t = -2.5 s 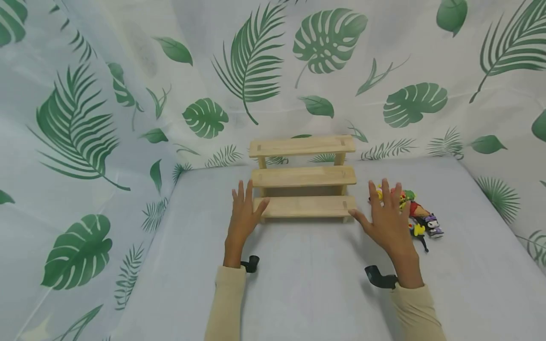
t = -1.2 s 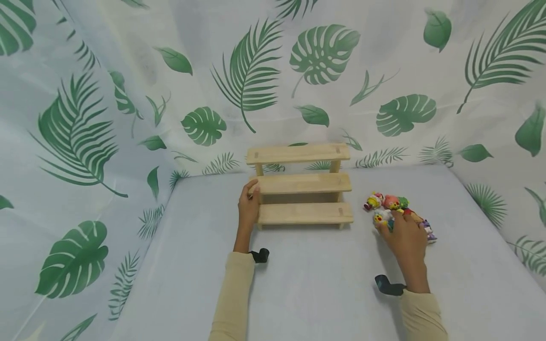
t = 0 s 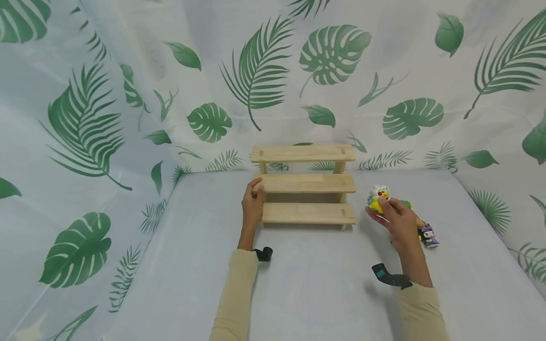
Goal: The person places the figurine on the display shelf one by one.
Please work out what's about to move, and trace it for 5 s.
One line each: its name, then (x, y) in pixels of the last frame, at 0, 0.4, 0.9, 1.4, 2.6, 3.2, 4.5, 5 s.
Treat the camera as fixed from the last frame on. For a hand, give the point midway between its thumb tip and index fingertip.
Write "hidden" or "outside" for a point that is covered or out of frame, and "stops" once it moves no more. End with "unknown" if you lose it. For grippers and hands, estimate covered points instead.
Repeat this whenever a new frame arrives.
yellow figurine with white hat: (379, 198) (366, 189) (348, 176) (317, 153) (285, 142) (277, 142) stops
right hand: (386, 197) (375, 187) (355, 177) (323, 155) (293, 144) (286, 142) stops

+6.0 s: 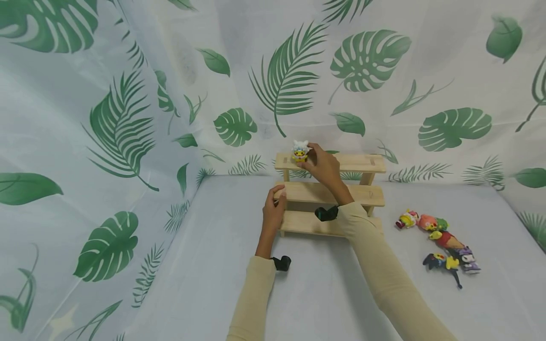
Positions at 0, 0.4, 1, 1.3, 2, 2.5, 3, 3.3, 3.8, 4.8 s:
purple figurine with black ears: (467, 260) (467, 260) (467, 260) (467, 260) (467, 260) (471, 261) (473, 264) (494, 262) (497, 251) (470, 235)
right hand: (311, 154) (316, 155) (356, 186) (401, 210) (488, 261) (479, 258) (481, 263) (494, 258) (494, 246) (478, 234)

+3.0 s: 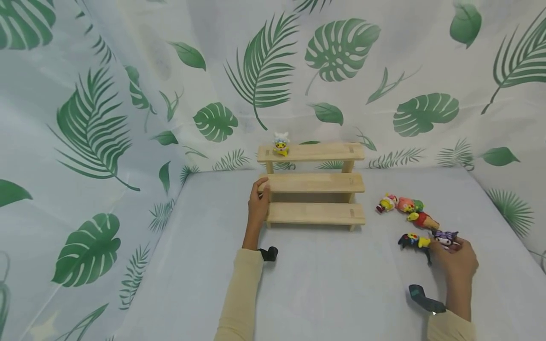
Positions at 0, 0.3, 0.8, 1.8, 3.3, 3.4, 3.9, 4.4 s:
purple figurine with black ears: (446, 240) (463, 237) (465, 226) (441, 213) (348, 144) (344, 143) (336, 144) (333, 142)
right hand: (454, 239) (465, 233) (464, 222) (449, 212) (355, 145) (352, 145) (344, 147) (341, 144)

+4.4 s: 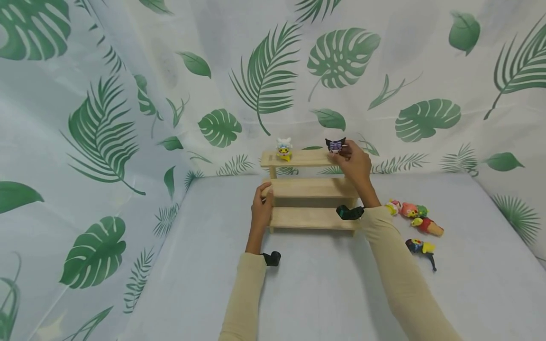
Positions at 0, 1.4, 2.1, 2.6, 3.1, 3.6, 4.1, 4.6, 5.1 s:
right hand: (343, 149) (342, 155) (342, 156) (342, 155) (341, 155) (354, 158) (383, 194) (399, 236) (419, 247)

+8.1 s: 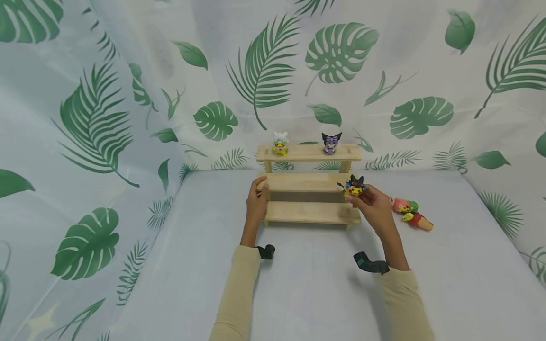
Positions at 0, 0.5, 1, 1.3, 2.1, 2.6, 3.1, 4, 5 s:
yellow figurine with black hat and staff: (354, 187) (320, 176) (296, 174) (288, 173) (280, 172) stops
right hand: (357, 191) (325, 181) (302, 179) (297, 178) (291, 174) stops

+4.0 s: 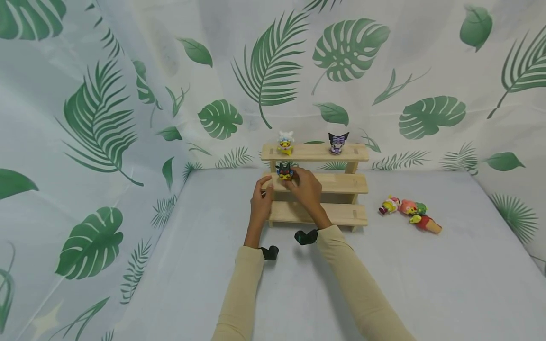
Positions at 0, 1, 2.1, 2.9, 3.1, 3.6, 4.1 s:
right hand: (295, 175) (295, 175) (297, 176) (336, 197) (357, 205) (400, 225) (439, 223)

